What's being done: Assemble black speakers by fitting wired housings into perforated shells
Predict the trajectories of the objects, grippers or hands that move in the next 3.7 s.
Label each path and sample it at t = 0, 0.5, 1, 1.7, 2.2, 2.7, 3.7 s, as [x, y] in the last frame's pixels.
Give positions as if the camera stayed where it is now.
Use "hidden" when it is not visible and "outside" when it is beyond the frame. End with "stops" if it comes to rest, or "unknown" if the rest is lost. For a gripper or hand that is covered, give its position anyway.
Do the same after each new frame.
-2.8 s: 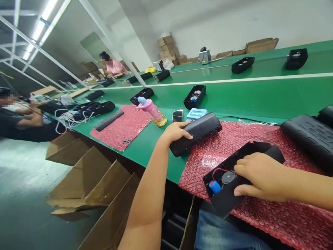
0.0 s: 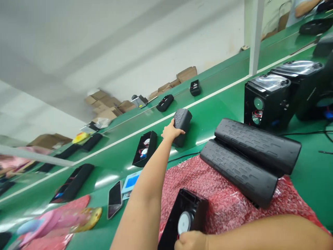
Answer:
black wired housing with blue battery: [183, 226] [180, 231] [176, 238] outside outside outside [181, 247]
black wired speaker housing: [145, 149] hidden hidden [174, 183] [175, 179] [174, 177] [177, 176]

